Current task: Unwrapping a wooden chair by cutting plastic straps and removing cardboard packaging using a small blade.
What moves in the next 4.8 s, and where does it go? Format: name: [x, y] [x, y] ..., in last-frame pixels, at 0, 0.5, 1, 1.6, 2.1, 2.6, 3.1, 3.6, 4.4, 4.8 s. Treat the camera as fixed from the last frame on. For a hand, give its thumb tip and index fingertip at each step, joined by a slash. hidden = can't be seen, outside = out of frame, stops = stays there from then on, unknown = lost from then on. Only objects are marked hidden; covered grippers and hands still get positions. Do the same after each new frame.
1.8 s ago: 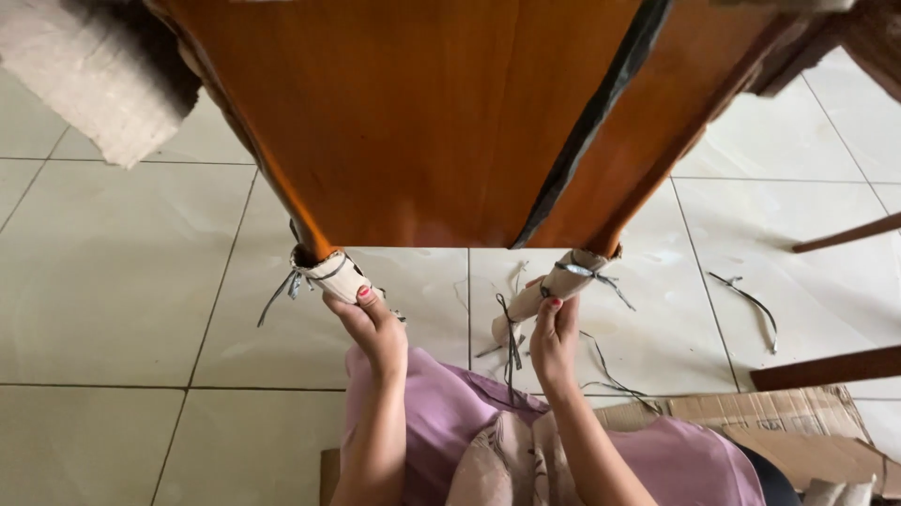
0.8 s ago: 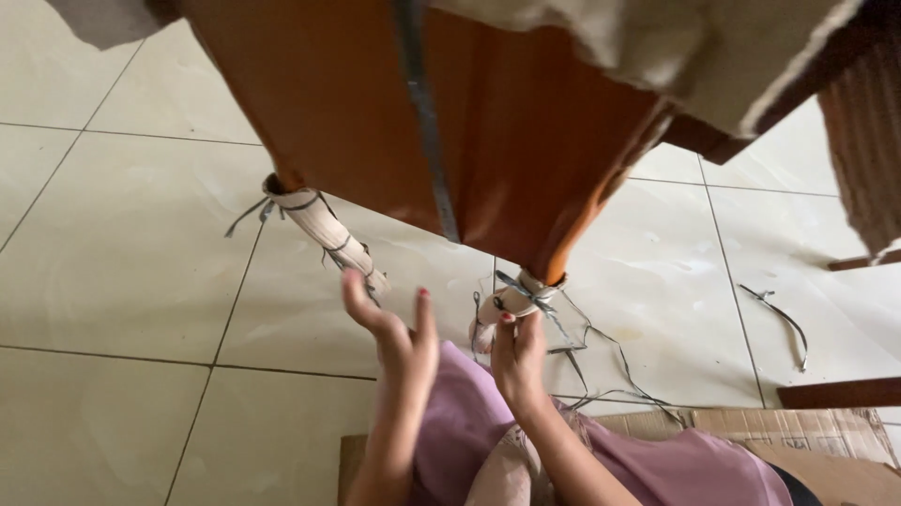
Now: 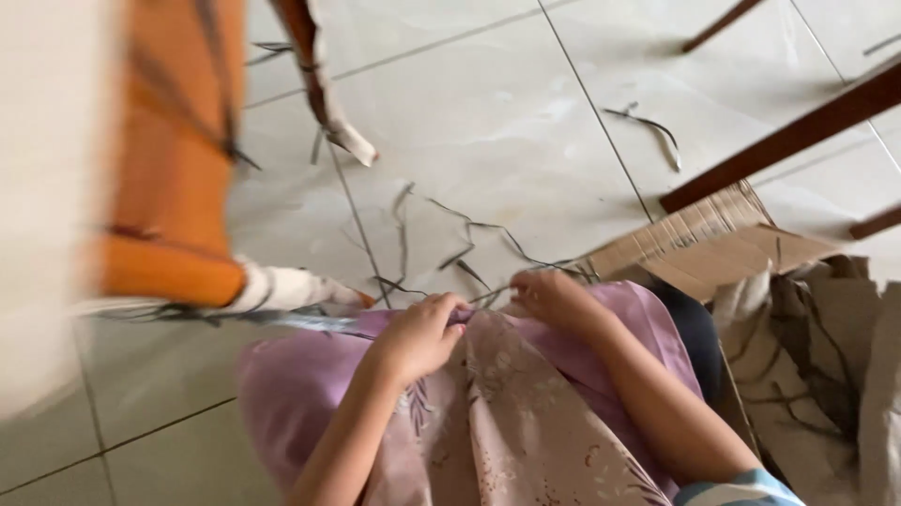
wooden chair with tied cardboard cover: [802, 134] [802, 134] [802, 134] [802, 134] [802, 134] [802, 134] [802, 134] [802, 134] [812, 108] [825, 101]
bunch of dark plastic straps: [486, 260] [467, 242] [462, 225] [473, 258] [517, 242] [863, 309] [814, 374] [824, 309] stops
left hand: [456, 327]/[462, 313] [474, 338]/[473, 334] [486, 339]/[489, 327] [483, 326]/[477, 311] [535, 307]/[532, 253] [773, 411]/[808, 330] [760, 422]/[776, 406] [715, 314]/[741, 307] [660, 191]/[646, 163] [691, 182]/[660, 155]
right hand: [519, 300]/[515, 292] [462, 286]/[479, 253] [474, 219]/[482, 213] [474, 284]/[481, 282] [516, 230]/[517, 242] [834, 328]/[841, 338] [768, 392]/[772, 395] [770, 334]/[783, 315] [624, 187]/[633, 179] [632, 190]/[634, 184]

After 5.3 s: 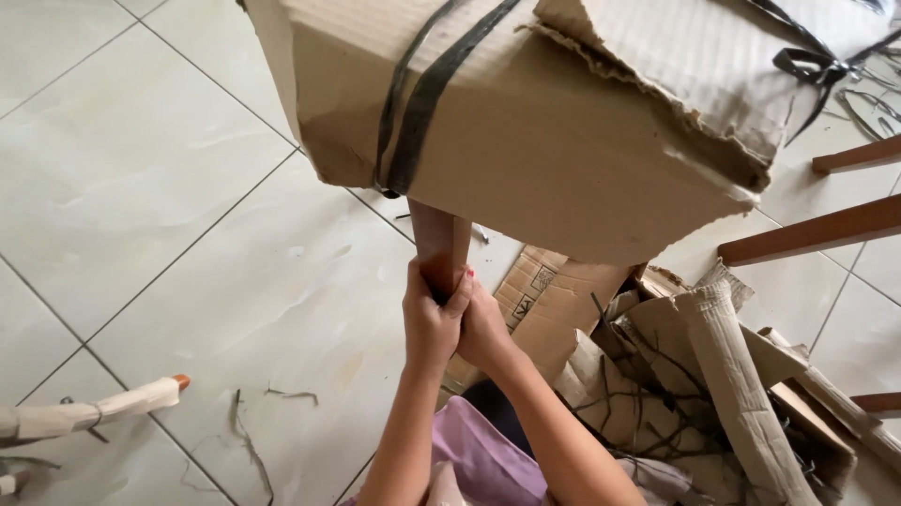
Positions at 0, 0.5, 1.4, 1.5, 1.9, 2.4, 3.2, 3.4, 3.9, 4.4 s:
wooden chair with tied cardboard cover: [549, 119] [511, 120] [355, 88] [357, 86] [348, 106] [338, 111] [333, 128] [322, 126] [299, 121] [297, 139]
left hand: [474, 275]/[443, 259] [471, 280]/[442, 260] [398, 250]/[358, 242] [400, 252]/[362, 244] [362, 279]/[332, 287] [341, 282]/[312, 295] [318, 290]/[286, 301] [309, 289]/[278, 304] [296, 296]/[266, 309] [290, 305]/[259, 314]
right hand: [438, 320]/[446, 277] [443, 326]/[449, 277] [507, 351]/[521, 344] [501, 337]/[508, 322] [555, 262]/[598, 238] [542, 240]/[560, 213] [534, 264]/[549, 244] [530, 264]/[545, 243] [514, 270]/[526, 255] [507, 273]/[517, 266]

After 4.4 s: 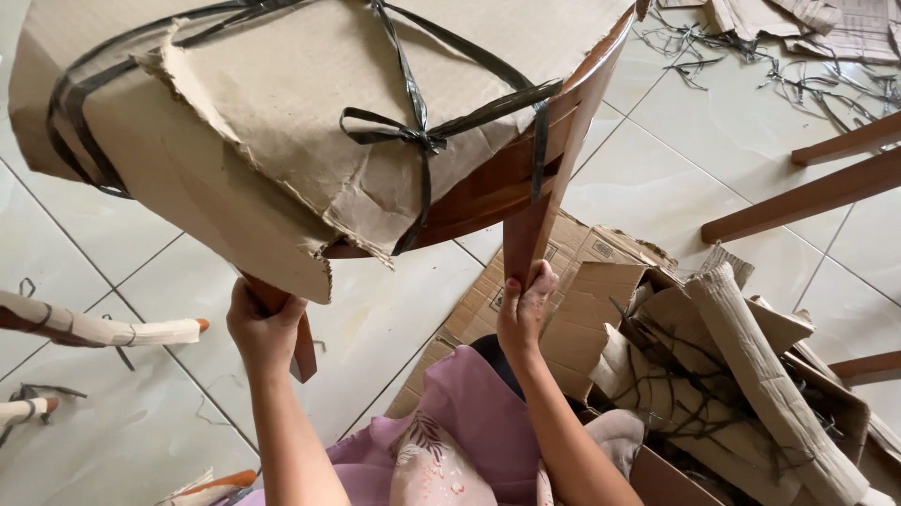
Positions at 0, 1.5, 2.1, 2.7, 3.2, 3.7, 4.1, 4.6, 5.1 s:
wooden chair with tied cardboard cover: [324, 141] [287, 197] [304, 208] [636, 185] stops
bunch of dark plastic straps: [683, 401] [683, 401] [683, 401] [683, 401] [683, 401] [683, 401] [725, 323] [714, 339] [700, 359]
left hand: [305, 294]/[276, 299] [286, 319]/[250, 329] [304, 328]/[250, 333] [390, 360]/[328, 343] [579, 375]/[591, 354] [598, 381]/[607, 363] [601, 384]/[609, 372] [616, 371]/[626, 365] [638, 408]/[645, 389]
right hand: [512, 278]/[521, 273] [473, 260]/[484, 237] [506, 257]/[487, 251] [475, 297]/[481, 282] [596, 398]/[597, 379] [640, 372]/[641, 360] [619, 346]/[624, 334] [658, 392]/[665, 382] [632, 406]/[661, 394]

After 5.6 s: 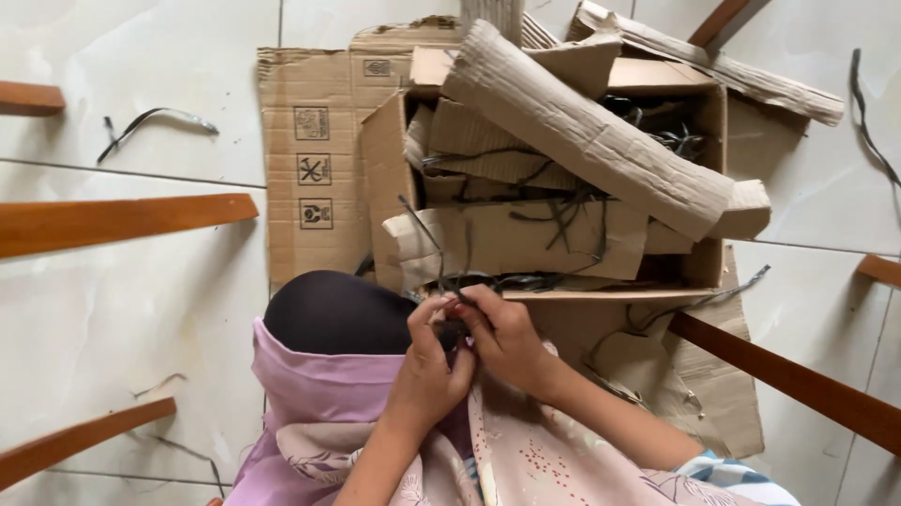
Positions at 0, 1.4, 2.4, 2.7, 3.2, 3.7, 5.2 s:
wooden chair with tied cardboard cover: [56, 228] [56, 228] [56, 228] [56, 228] outside outside outside
bunch of dark plastic straps: [450, 288] [290, 476] [93, 478] [122, 471] [148, 316] [180, 261] [175, 314]
torn corrugated cardboard strip: [514, 242] [161, 481] outside outside [254, 478] [276, 418] [119, 456]
left hand: [467, 348]/[444, 304] outside outside outside outside [221, 468]/[213, 456] outside
right hand: [457, 308]/[451, 304] outside outside outside [95, 370]/[113, 366] [161, 295]/[120, 262] [165, 382]/[169, 352]

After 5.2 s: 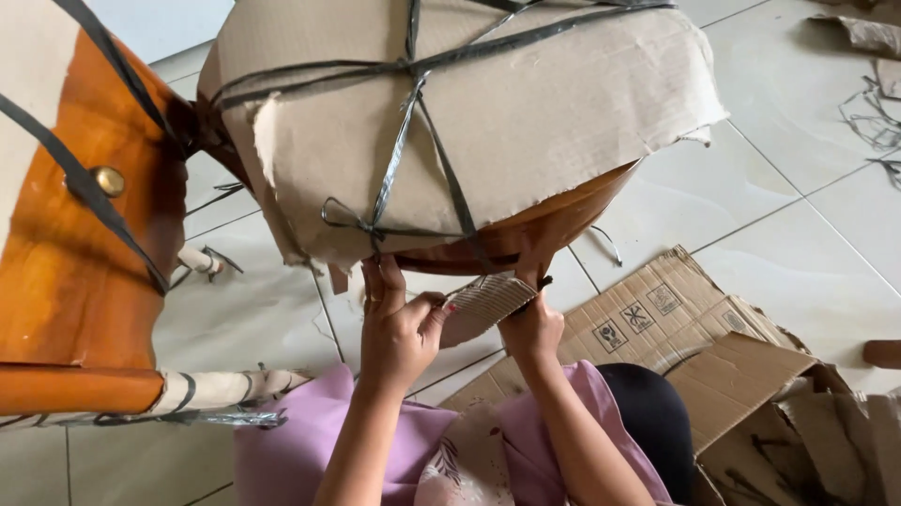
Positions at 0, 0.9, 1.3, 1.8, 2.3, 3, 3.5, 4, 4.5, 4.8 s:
wooden chair with tied cardboard cover: [450, 148] [429, 144] [423, 143] [427, 149] stops
bunch of dark plastic straps: [538, 285] hidden hidden [520, 312] [563, 334] [491, 330] [523, 338] [520, 356] stops
torn corrugated cardboard strip: [481, 306] [466, 289] [469, 294] [467, 326] [478, 379] [458, 406] [495, 390] [514, 312] [507, 297] [516, 303]
single dark plastic strap: hidden hidden hidden hidden hidden hidden hidden [585, 247] [577, 252] [600, 258]
left hand: [451, 304]/[438, 302] [442, 288]/[428, 288] [443, 293]/[430, 291] [437, 337]/[429, 332] [443, 351]/[470, 346] [429, 357]/[448, 380] [521, 338]/[539, 345] [491, 305]/[488, 293] [485, 289]/[471, 277] [491, 304]/[468, 281]
right hand: [494, 302]/[523, 295] [493, 289]/[509, 288] [498, 289]/[507, 292] [504, 325]/[523, 304] [559, 342]/[571, 366] [497, 339]/[488, 341] [521, 347]/[515, 337] [562, 270]/[555, 277] [541, 262]/[551, 254] [563, 282]/[567, 260]

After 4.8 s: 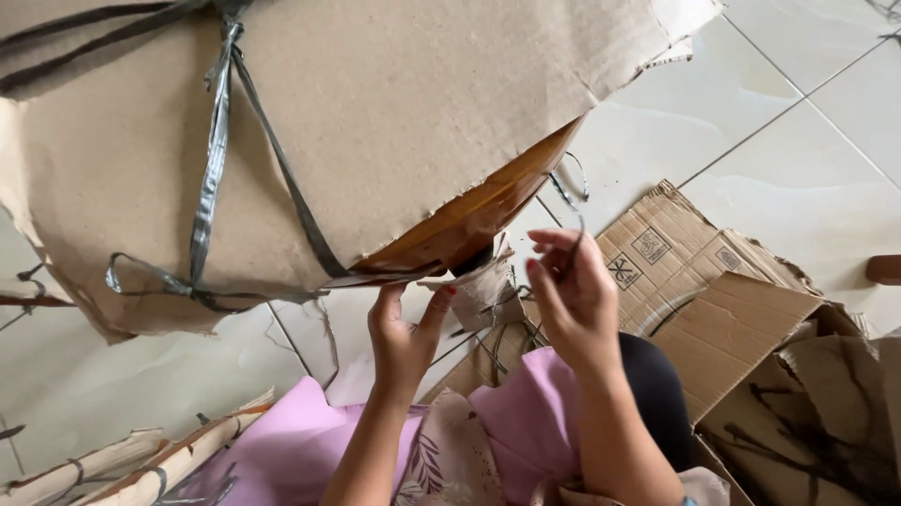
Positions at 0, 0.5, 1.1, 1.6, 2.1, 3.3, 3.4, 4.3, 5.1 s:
torn corrugated cardboard strip: [481, 288] [479, 290] [477, 288] [473, 289] [470, 293] [463, 282] [465, 280] [442, 279] [452, 291]
single dark plastic strap: [570, 232] [549, 219] [506, 230] [514, 216] hidden [389, 297] [396, 295] [446, 279] [457, 279]
left hand: [454, 292]/[425, 269] [452, 291]/[432, 280] [456, 288]/[440, 287] [460, 286]/[444, 286] [447, 282]/[444, 277] [387, 300]/[406, 319] [392, 305]/[406, 325] [448, 304]/[457, 292] [439, 299]/[465, 283]
right hand: [530, 262]/[533, 237] [553, 273]/[554, 230] [515, 234]/[512, 223] [505, 225]/[506, 216] [436, 283]/[478, 206] [439, 249]/[485, 210] [432, 243]/[486, 207] [456, 278]/[452, 217] [467, 271]/[469, 257]

